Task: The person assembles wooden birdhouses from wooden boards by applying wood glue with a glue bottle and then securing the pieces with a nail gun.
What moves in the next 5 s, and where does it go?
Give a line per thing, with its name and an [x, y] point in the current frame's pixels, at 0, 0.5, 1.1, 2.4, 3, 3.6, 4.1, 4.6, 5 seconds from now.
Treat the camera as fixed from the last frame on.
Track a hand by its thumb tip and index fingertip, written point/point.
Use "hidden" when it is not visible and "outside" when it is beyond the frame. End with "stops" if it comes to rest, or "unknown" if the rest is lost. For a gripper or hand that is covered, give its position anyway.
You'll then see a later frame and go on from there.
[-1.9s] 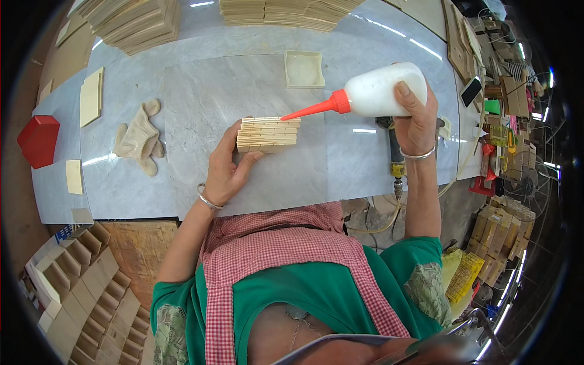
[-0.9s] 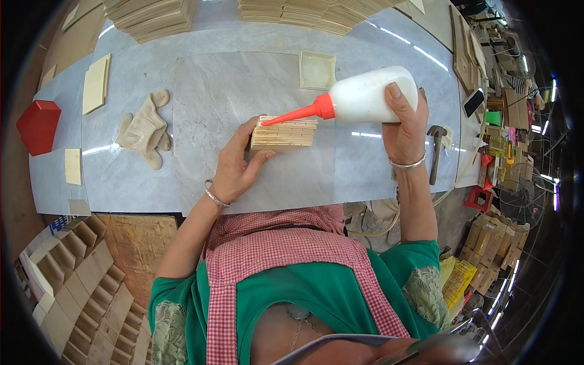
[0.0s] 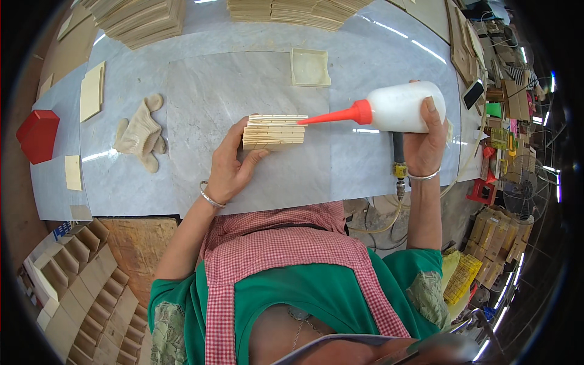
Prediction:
white glue bottle with red nozzle: [398, 108] [353, 94] [399, 113] [400, 119] [349, 106] [392, 122] [392, 88] [363, 72] [364, 73]
small stack of wooden boards: [275, 131] [277, 132] [273, 132] [274, 132] [276, 131] [274, 132] [268, 133] [208, 80] [186, 72]
left hand: [264, 151]/[252, 119] [266, 151]/[255, 118] [262, 153]/[252, 120] [262, 152]/[252, 120] [266, 150]/[255, 117] [263, 152]/[251, 119] [257, 152]/[247, 123] [205, 84]/[203, 76] [180, 75]/[166, 74]
right hand: [426, 98]/[415, 83] [382, 82]/[379, 66] [422, 104]/[420, 88] [426, 110]/[423, 94] [384, 92]/[381, 76] [416, 112]/[416, 96] [419, 76]/[396, 75] [382, 58]/[374, 67] [388, 74]/[389, 72]

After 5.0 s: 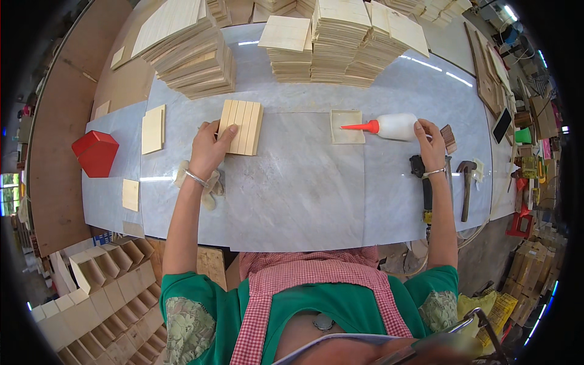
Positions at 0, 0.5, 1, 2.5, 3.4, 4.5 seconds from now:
square wooden board: hidden hidden hidden [286, 127] [282, 152] [291, 151]
rectangular wooden board: hidden hidden hidden [337, 194] [317, 188] [305, 186]
left hand: [235, 128]/[222, 125] [256, 143]/[224, 111] [245, 149]/[215, 127] [247, 115]/[278, 116] [258, 163]/[263, 149] [275, 157]/[272, 159]
right hand: [417, 124]/[418, 121] [414, 148]/[419, 139] [385, 165]/[393, 152] [343, 198]/[340, 191] [326, 196]/[327, 183] [315, 197]/[318, 184]

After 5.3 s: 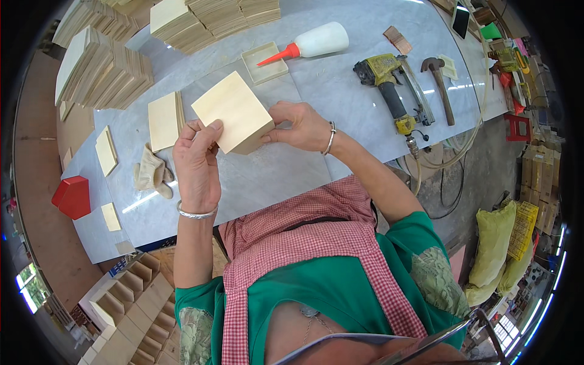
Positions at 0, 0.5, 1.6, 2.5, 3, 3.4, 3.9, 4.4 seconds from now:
left hand: [216, 122]/[208, 126] [215, 124]/[217, 122] [224, 144]/[221, 125] [227, 139]/[223, 119] [233, 141]/[230, 126] [240, 143]/[236, 127] [238, 141]/[232, 126] [235, 142]/[228, 127]
right hand: [266, 140]/[264, 127] [263, 138]/[259, 111] [254, 136]/[251, 128] [254, 130]/[250, 122] [277, 128]/[276, 108] [281, 127]/[282, 117] [278, 126]/[281, 118] [277, 129]/[279, 121]

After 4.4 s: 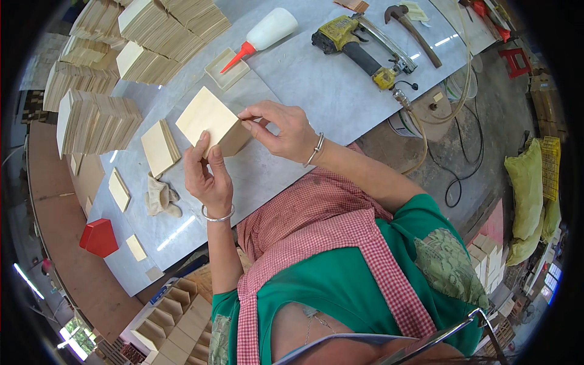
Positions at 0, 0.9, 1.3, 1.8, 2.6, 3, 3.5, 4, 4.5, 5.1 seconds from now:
yellow pneumatic nail gun: [357, 47] [357, 47] [357, 47] [357, 47] [357, 47] [352, 42] [372, 41] [308, 73] [304, 74] [308, 79]
left hand: [216, 148]/[206, 136] [215, 148]/[204, 135] [216, 148]/[205, 135] [217, 148]/[207, 135] [223, 146]/[211, 134] [225, 143]/[212, 132] [230, 141]/[215, 131] [232, 140]/[215, 129] [228, 140]/[216, 128] [224, 147]/[211, 139]
right hand: [248, 124]/[246, 116] [252, 123]/[245, 115] [253, 124]/[243, 115] [252, 128]/[244, 112] [247, 120]/[233, 117] [337, 63]/[334, 33] [371, 61]/[378, 46] [279, 135]/[305, 124] [273, 137]/[302, 125] [285, 145]/[305, 134]

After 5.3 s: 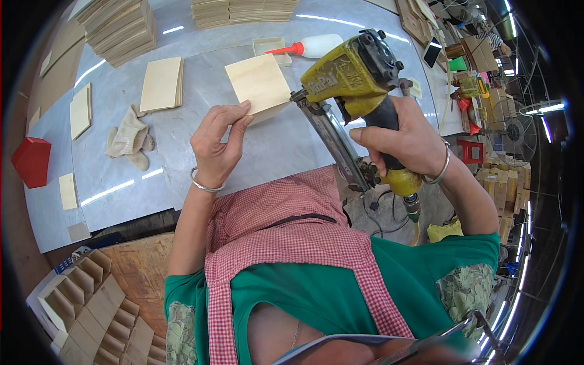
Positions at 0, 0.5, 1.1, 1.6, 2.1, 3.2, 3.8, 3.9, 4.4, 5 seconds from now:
square wooden board: [258, 84] [255, 83] [253, 82] [256, 82] [254, 80] [246, 78] [244, 82] [236, 84] [70, 222] [161, 103]
rectangular wooden board: [269, 112] [262, 117] [261, 116] [254, 119] [249, 120] [256, 109] [258, 113] [252, 116] [111, 216] [208, 123]
yellow pneumatic nail gun: [356, 100] [338, 104] [330, 101] [325, 102] [311, 102] [362, 90] [366, 102] stops
left hand: [248, 116]/[247, 106] [248, 117]/[248, 108] [249, 115]/[248, 105] [245, 87]/[246, 92] [246, 89]/[248, 91] [226, 82]/[228, 90] [224, 89]/[227, 95] [216, 93]/[219, 97] [70, 247]/[68, 227] [160, 144]/[167, 129]
right hand: [357, 135]/[361, 136] [340, 145]/[349, 144] [337, 147]/[334, 132] [333, 149]/[340, 143] [321, 151]/[332, 146] [356, 109]/[372, 92] [266, 99]/[278, 74] [270, 92]/[275, 73] [141, 152]/[142, 131] [233, 134]/[224, 119]

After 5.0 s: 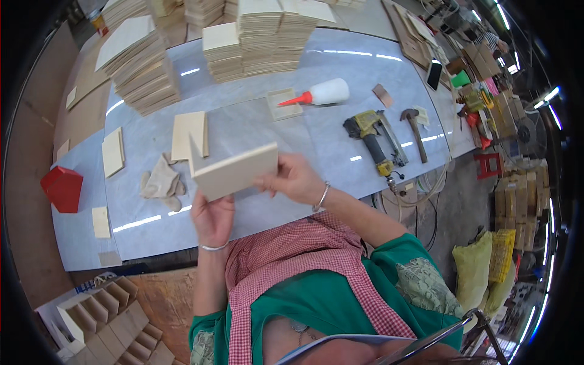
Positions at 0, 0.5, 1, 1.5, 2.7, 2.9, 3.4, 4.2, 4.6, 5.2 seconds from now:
white glue bottle with red nozzle: [326, 93] [326, 93] [323, 102] [365, 89] [326, 115] [334, 115] [361, 116] [360, 125] [348, 141] [378, 160]
square wooden board: [194, 153] [260, 156] [264, 155] [264, 151] stops
rectangular wooden board: [236, 172] [282, 173] [278, 165] [276, 161] [274, 165] [274, 164] [273, 165] [284, 169] stops
beige work glove: [162, 182] [162, 182] [162, 182] [162, 182] [162, 182] [162, 182] [162, 182] [147, 186] [324, 122] [359, 119]
left hand: [195, 188]/[201, 176] [264, 189]/[265, 181] [264, 187]/[265, 179] [269, 179]/[265, 169] [271, 178]/[265, 169] [271, 178]/[265, 170] [268, 178]/[265, 170] [145, 184]/[143, 181] [300, 136]/[287, 106] [338, 103]/[348, 103]
right hand: [258, 182]/[250, 169] [286, 171]/[288, 158] [330, 107]/[330, 90] [380, 86]/[372, 70] [337, 107]/[332, 80] [344, 107]/[340, 81] [372, 109]/[370, 84] [388, 112]/[368, 106] [383, 127]/[356, 122] [403, 173]/[377, 150]

